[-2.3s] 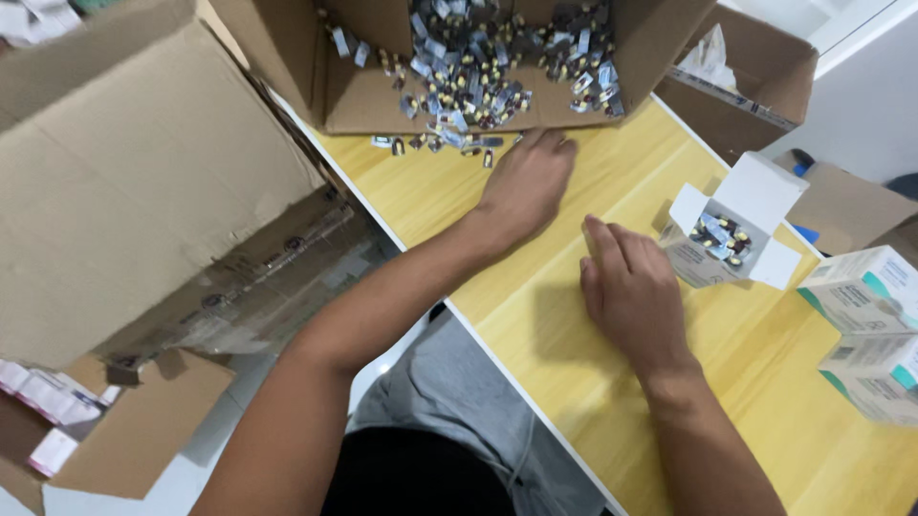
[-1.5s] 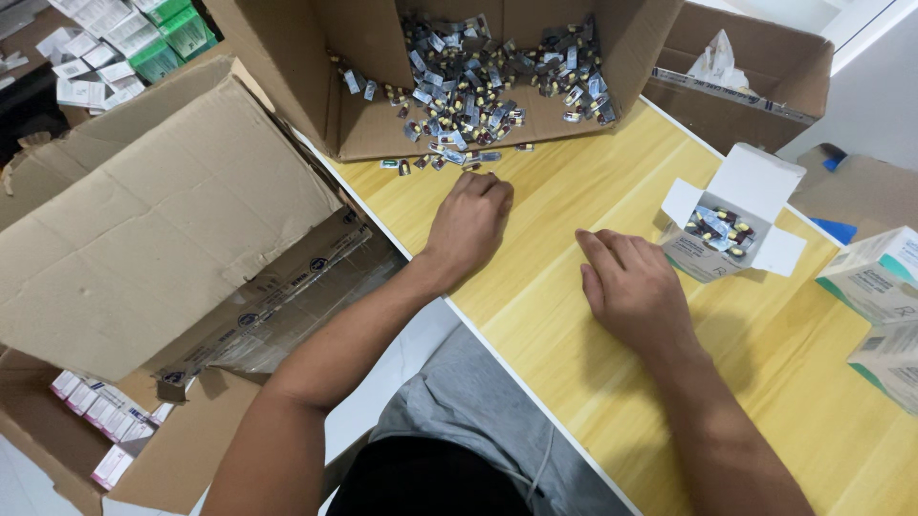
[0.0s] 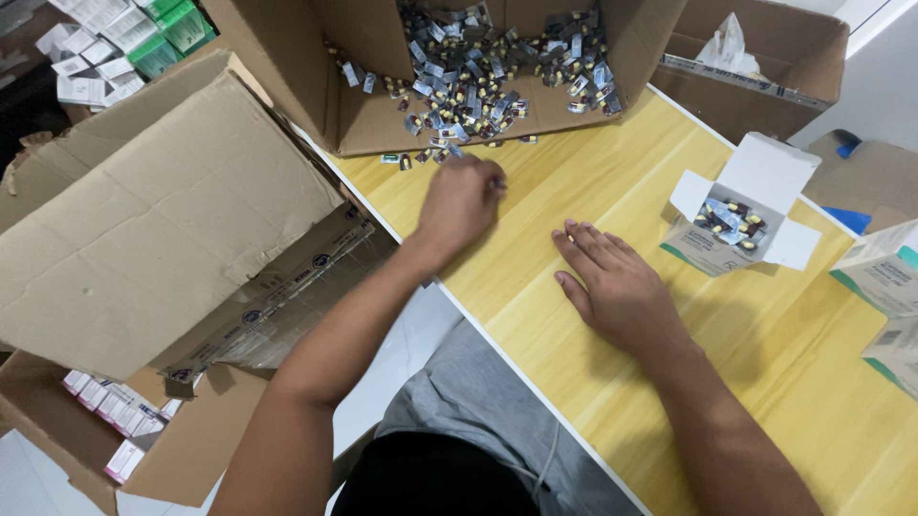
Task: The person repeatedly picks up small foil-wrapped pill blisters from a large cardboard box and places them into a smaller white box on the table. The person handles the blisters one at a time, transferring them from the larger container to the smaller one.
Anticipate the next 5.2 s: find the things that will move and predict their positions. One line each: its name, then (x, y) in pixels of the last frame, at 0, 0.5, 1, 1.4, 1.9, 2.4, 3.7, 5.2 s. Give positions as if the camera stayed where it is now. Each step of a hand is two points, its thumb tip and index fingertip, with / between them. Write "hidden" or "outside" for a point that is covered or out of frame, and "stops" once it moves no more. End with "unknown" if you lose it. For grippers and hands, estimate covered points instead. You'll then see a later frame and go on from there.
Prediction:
left hand: (496, 191)/(498, 185) (551, 247)/(545, 216) (453, 164)/(456, 149) (460, 184)/(465, 170) (544, 240)/(547, 223) (515, 231)/(526, 201) (538, 241)/(556, 223) (493, 218)/(495, 201)
right hand: (558, 275)/(560, 231) (560, 276)/(566, 220) (561, 274)/(554, 234) (561, 275)/(555, 234) (556, 276)/(570, 216) (570, 271)/(601, 204) (555, 279)/(572, 218) (549, 287)/(562, 222)

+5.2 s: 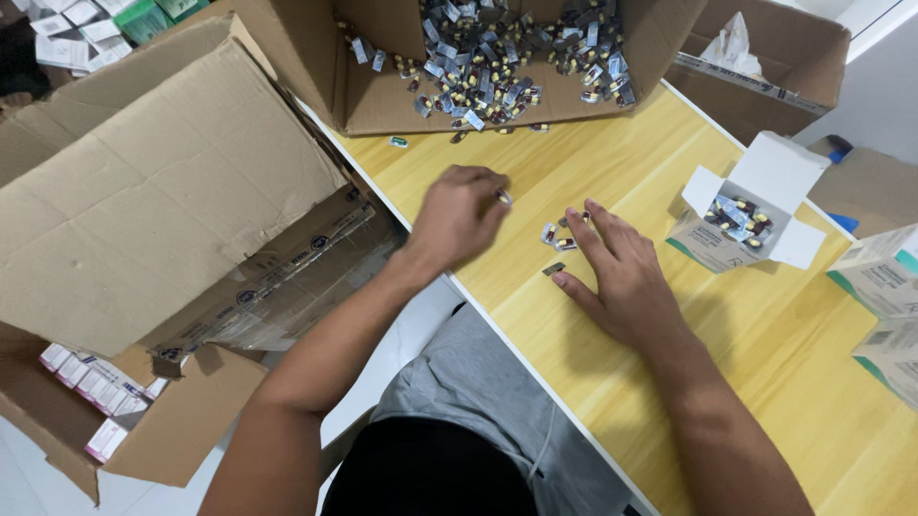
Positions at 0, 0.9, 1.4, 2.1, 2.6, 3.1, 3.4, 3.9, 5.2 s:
bunch of foil pill blisters: (561, 234) (561, 234) (570, 237) (586, 253) (599, 262) (614, 250) (684, 211) (756, 224) hidden
left hand: (502, 206)/(504, 189) (468, 145)/(466, 138) (546, 228)/(553, 219) (567, 273)/(578, 227) (588, 269)/(589, 252) (605, 255)/(606, 232) (673, 214)/(677, 187) (753, 192)/(783, 155) (742, 209)/(756, 177)
right hand: (556, 278)/(573, 213) (558, 277)/(574, 214) (560, 275)/(588, 208) (583, 277)/(596, 230) (593, 276)/(607, 249) (609, 269)/(619, 243) (696, 236)/(704, 204) (786, 212)/(804, 175) (777, 208)/(814, 180)

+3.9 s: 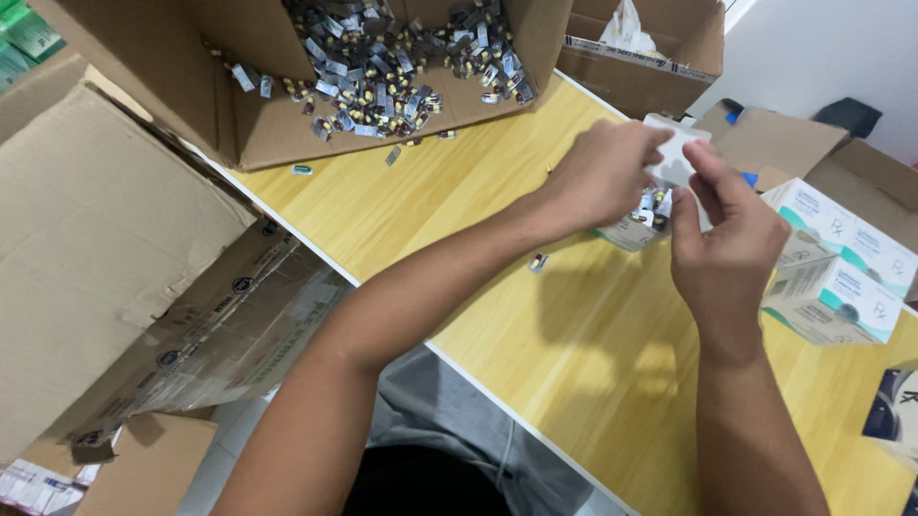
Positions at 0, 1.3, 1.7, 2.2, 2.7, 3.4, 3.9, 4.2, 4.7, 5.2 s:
left hand: (650, 171)/(669, 132) (642, 190)/(649, 158) (621, 175)/(612, 154) (610, 178)/(598, 170) (508, 177)/(524, 164) (442, 174)/(454, 143) (469, 225)/(475, 182) (478, 253)/(493, 224) (487, 274)/(485, 255) (465, 245)/(466, 237)
right hand: (677, 191)/(684, 154) (670, 186)/(696, 155) (688, 196)/(694, 187) (689, 197)/(704, 171) (515, 279)/(518, 249) (509, 283)/(513, 247) (534, 256)/(534, 222) (527, 262)/(519, 233) (501, 271)/(504, 260) (530, 253)/(522, 236)

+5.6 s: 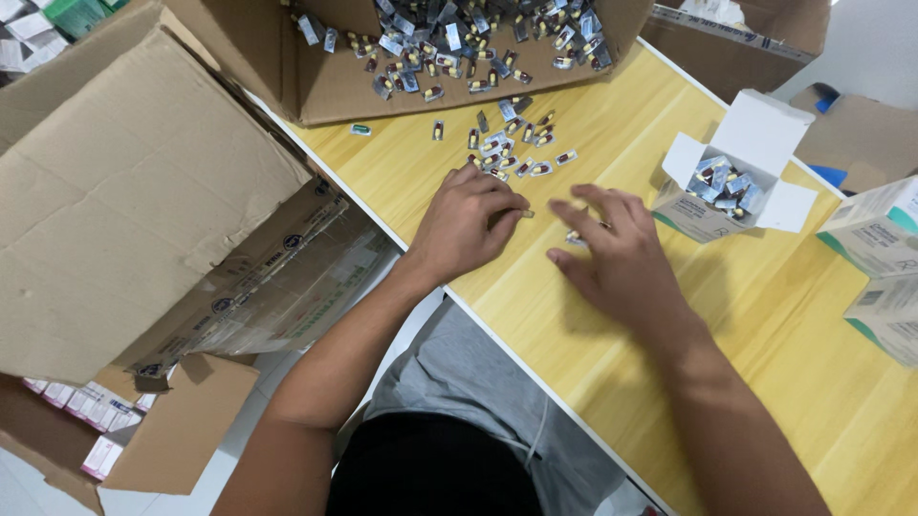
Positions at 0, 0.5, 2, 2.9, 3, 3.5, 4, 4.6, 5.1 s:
left hand: (512, 217)/(521, 209) (532, 232)/(525, 220) (557, 197)/(563, 191) (559, 174)/(561, 176) (557, 190)/(557, 191) (483, 188)/(485, 169) (521, 225)/(524, 212) (530, 207)/(551, 145) (571, 244)/(566, 189)
right hand: (553, 259)/(557, 213) (562, 257)/(571, 205) (572, 244)/(577, 226) (596, 223)/(600, 211) (597, 223)/(598, 211) (597, 225)/(598, 213) (595, 225)/(597, 213) (546, 268)/(550, 217) (573, 295)/(592, 213)

